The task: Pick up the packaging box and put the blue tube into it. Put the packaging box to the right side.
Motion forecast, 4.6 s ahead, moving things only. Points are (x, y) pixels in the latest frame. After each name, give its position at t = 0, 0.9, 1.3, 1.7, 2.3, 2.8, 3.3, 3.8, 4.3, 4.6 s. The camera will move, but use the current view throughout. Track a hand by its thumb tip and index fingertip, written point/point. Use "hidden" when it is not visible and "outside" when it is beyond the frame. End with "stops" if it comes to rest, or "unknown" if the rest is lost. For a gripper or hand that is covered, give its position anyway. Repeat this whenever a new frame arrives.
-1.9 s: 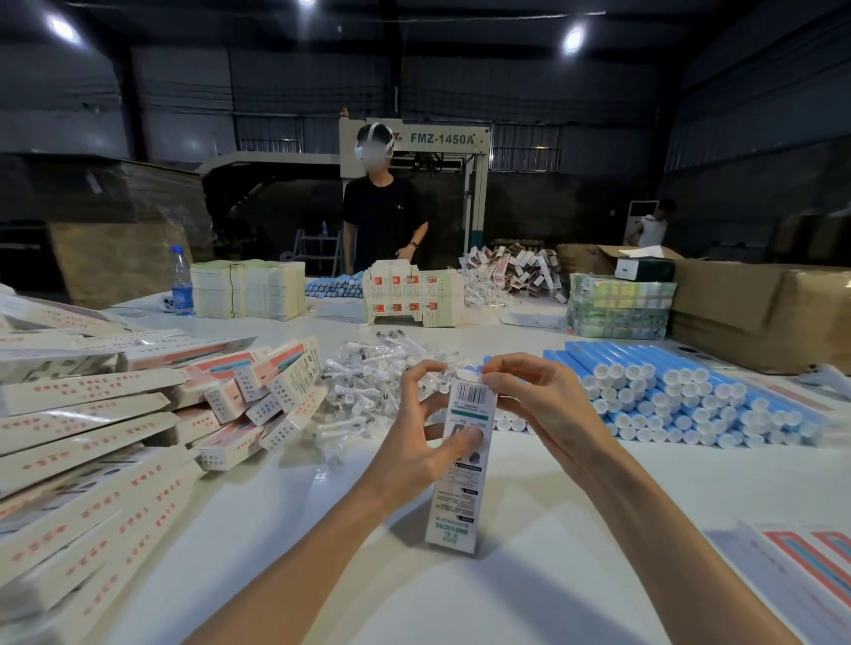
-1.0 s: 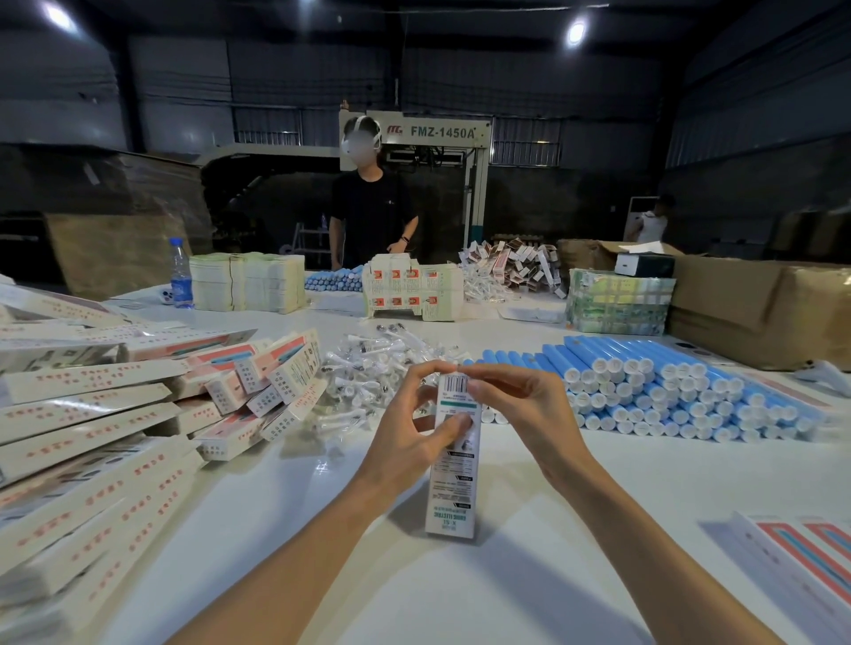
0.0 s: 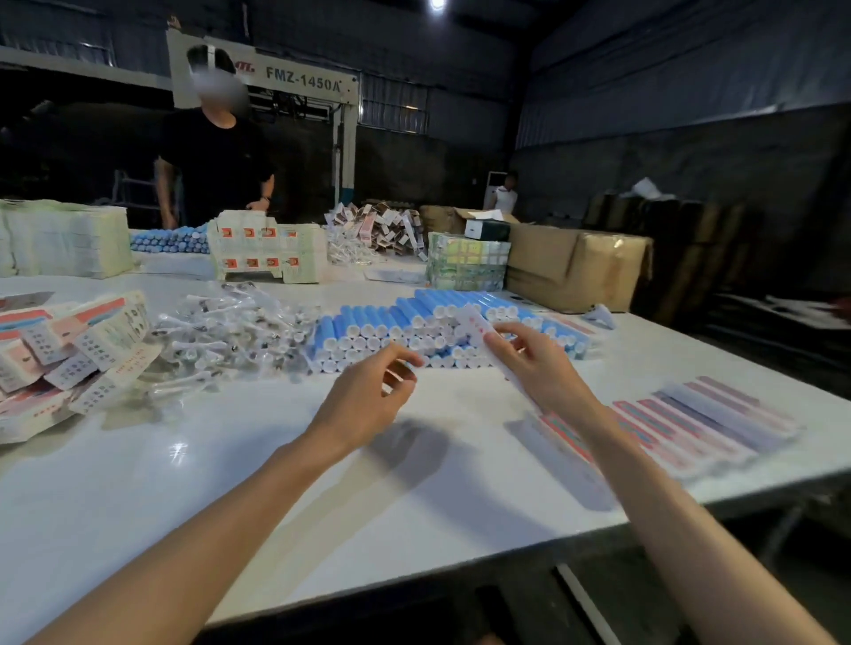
white printed packaging box: (499, 348) (712, 424) (717, 429) (717, 429) hidden hidden hidden hidden hidden hidden
white printed packaging box: hidden hidden hidden hidden outside outside (264, 330) (263, 337) (272, 343) (286, 356)
blue tube: hidden hidden hidden hidden hidden hidden hidden hidden (392, 286) (350, 230)
left hand: (410, 379)/(420, 365) (452, 436)/(470, 442) (447, 426)/(465, 431) (360, 416)/(378, 415) outside (1, 284)/outside (257, 313)/(266, 326) (252, 325)/(266, 332) (272, 335)/(271, 322) (284, 344)/(286, 335)
right hand: (489, 333)/(486, 333) (692, 410)/(702, 393) (626, 369)/(631, 368) (367, 343)/(360, 351) (284, 395)/(274, 401) (278, 396)/(269, 403) (320, 355)/(315, 352) (408, 310)/(410, 306) (405, 301)/(405, 276) (339, 233)/(341, 232)

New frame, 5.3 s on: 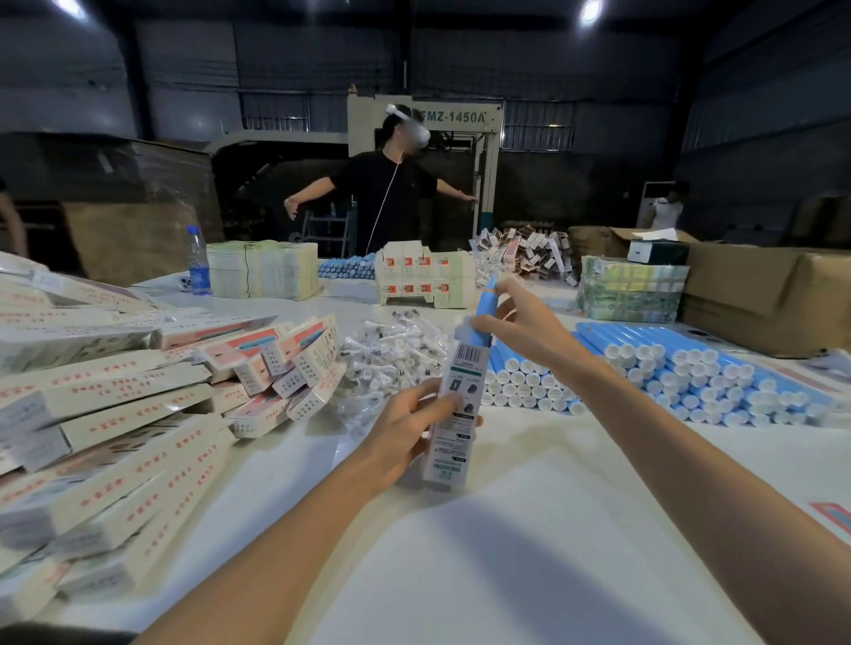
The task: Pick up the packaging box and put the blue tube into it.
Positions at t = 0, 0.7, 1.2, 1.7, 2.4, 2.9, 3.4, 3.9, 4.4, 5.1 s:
white printed packaging box: (459, 410) (367, 378) (326, 372) (365, 370) (476, 413) (474, 413) (475, 414) (475, 423) (475, 427) (474, 434)
wrapped white brush head: hidden hidden hidden (430, 406) (502, 289) (471, 335) hidden hidden hidden hidden
left hand: (462, 397)/(464, 385) (361, 363)/(368, 361) (313, 361)/(326, 353) (357, 356)/(370, 349) (481, 406)/(470, 390) (482, 405)/(478, 392) (479, 404)/(463, 370) (481, 407)/(460, 342) (481, 412)/(455, 351) (480, 414)/(461, 352)
right hand: (472, 314)/(484, 294) (452, 395)/(440, 386) (386, 415)/(371, 397) (459, 424)/(427, 407) (489, 304)/(505, 259) (477, 330)/(464, 319) (486, 377)/(495, 340) (486, 381)/(485, 357) (501, 342)/(493, 334) (493, 337)/(489, 353)

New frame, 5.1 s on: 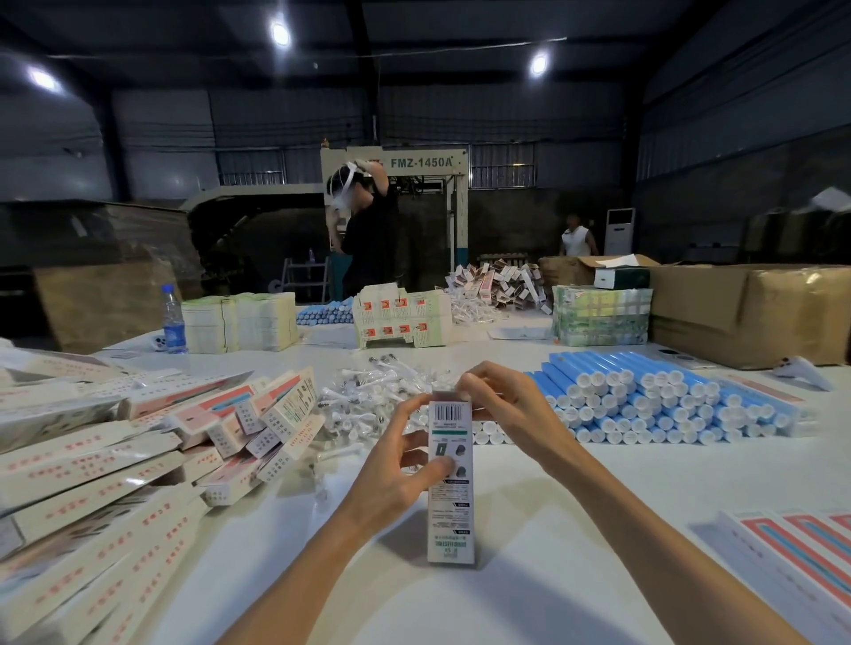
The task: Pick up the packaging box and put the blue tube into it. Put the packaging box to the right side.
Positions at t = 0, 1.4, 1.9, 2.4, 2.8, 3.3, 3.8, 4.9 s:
white printed packaging box: (451, 479) (457, 488) (456, 489) (456, 491) (473, 466) (724, 457) outside hidden
left hand: (456, 457)/(433, 396) (460, 464)/(437, 397) (458, 462)/(435, 398) (459, 461)/(436, 402) (467, 448)/(431, 392) (526, 489)/(543, 472) (525, 509)/(548, 526) (381, 487)/(385, 472)
right hand: (462, 379)/(459, 395) (469, 404)/(452, 398) (458, 413)/(450, 400) (458, 412)/(448, 404) (483, 434)/(453, 426) (705, 448)/(714, 441) outside (437, 462)/(435, 475)

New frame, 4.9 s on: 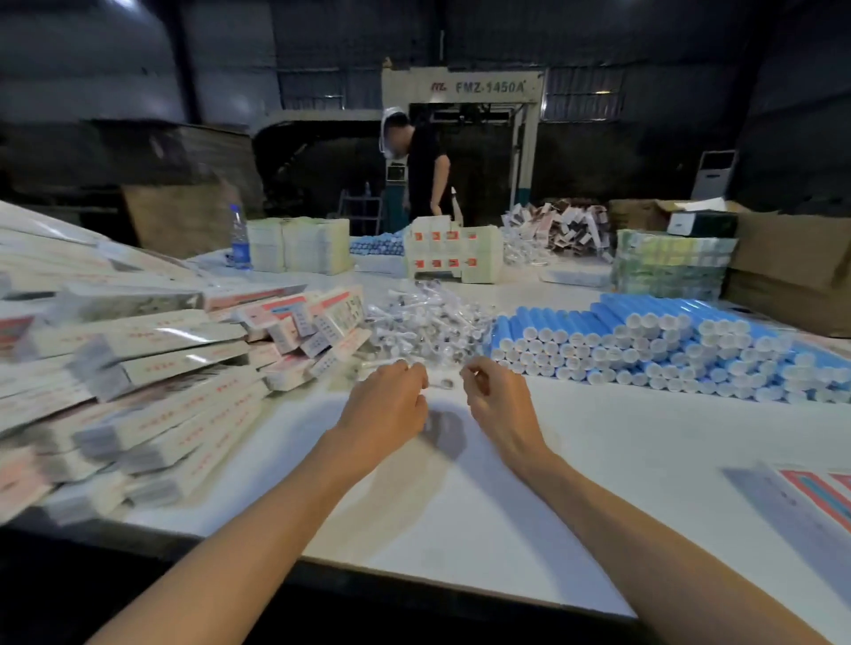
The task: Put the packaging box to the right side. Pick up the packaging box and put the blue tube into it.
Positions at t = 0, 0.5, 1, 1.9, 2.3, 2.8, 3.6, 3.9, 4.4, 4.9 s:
white printed packaging box: (339, 315) (345, 307) (349, 300) (419, 350) (442, 352) (450, 357) (449, 367) (393, 340) (394, 339) (447, 360)
blue tube: hidden hidden hidden hidden hidden (526, 246) (472, 296) hidden hidden hidden
left hand: (415, 392)/(420, 381) (351, 287)/(332, 271) (355, 311)/(343, 283) (421, 331)/(436, 333) (444, 342)/(447, 337) (455, 349)/(457, 340) (457, 356)/(460, 350) (395, 326)/(392, 319) (398, 328)/(397, 322) (452, 354)/(448, 339)
right hand: (470, 377)/(466, 388) (455, 385)/(455, 401) (456, 382)/(454, 396) (514, 309)/(537, 309) (529, 325)/(523, 316) (525, 256)/(517, 245) (473, 300)/(471, 290) (491, 323)/(485, 314) (438, 375)/(435, 378) (490, 239)/(516, 202)

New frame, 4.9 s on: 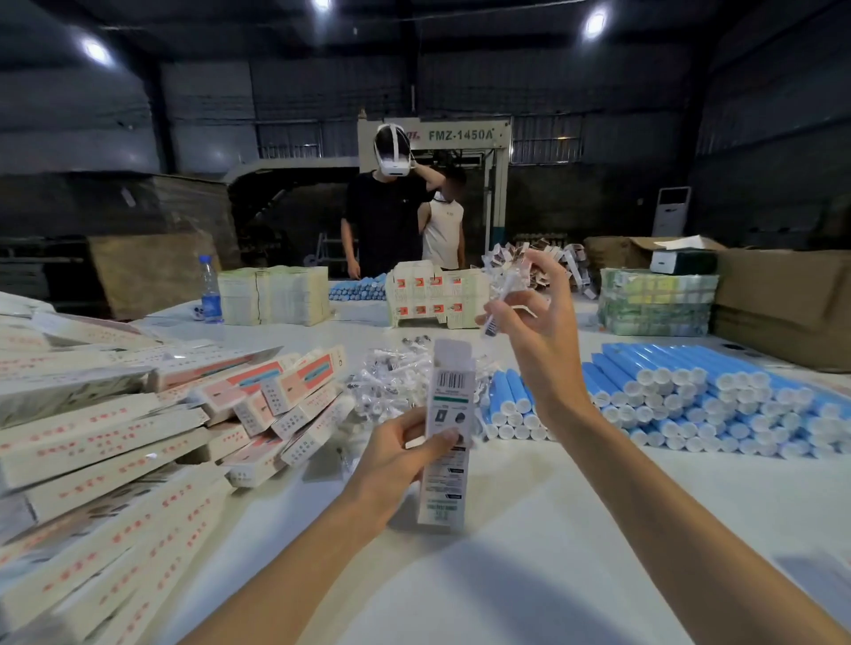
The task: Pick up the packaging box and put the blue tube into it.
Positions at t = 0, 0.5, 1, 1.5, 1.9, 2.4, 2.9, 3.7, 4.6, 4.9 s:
white printed packaging box: (448, 436) (456, 443) (457, 447) (457, 451) (459, 453) (475, 456) (513, 482) (513, 485) (500, 482) (497, 482)
wrapped white brush head: (505, 295) (459, 336) (453, 351) hidden hidden hidden hidden hidden hidden hidden
left hand: (456, 433)/(448, 412) (465, 440)/(459, 418) (470, 440)/(463, 420) (473, 439)/(464, 418) (473, 439)/(434, 368) (485, 444)/(464, 370) (523, 466)/(494, 388) (523, 461)/(487, 383) (509, 456)/(481, 384) (507, 455)/(477, 384)
right hand: (494, 302)/(520, 260) (459, 345)/(464, 335) (452, 360)/(452, 371) (474, 363)/(457, 371) (479, 410)/(482, 365) (489, 411)/(483, 387) (528, 374)/(527, 367) (516, 391)/(518, 386) (499, 406)/(495, 384) (496, 406)/(492, 386)

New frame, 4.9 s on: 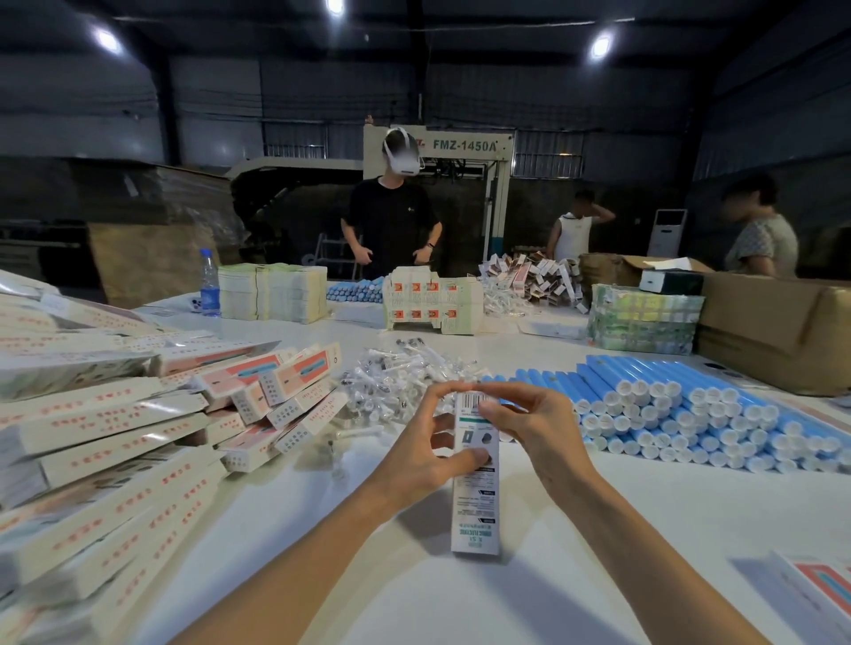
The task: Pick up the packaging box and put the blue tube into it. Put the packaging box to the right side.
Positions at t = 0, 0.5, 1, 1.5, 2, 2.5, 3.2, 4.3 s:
white printed packaging box: (476, 472) (493, 469) (845, 515) outside outside hidden hidden hidden
white printed packaging box: (113, 503) (113, 503) (113, 503) (113, 503) (113, 503) (113, 503) (92, 526) (440, 450)
left hand: (488, 451)/(463, 384) (496, 454)/(462, 391) (556, 498)/(571, 474) (550, 527)/(575, 532) (539, 500)/(558, 503) (414, 481)/(422, 465) (223, 469)/(190, 426) (444, 424)/(434, 402)
right hand: (480, 406)/(478, 387) (506, 417)/(466, 429) (783, 482)/(811, 487) outside (772, 491)/(764, 497) (464, 463)/(458, 473) (454, 466)/(449, 476) (520, 382)/(537, 379)

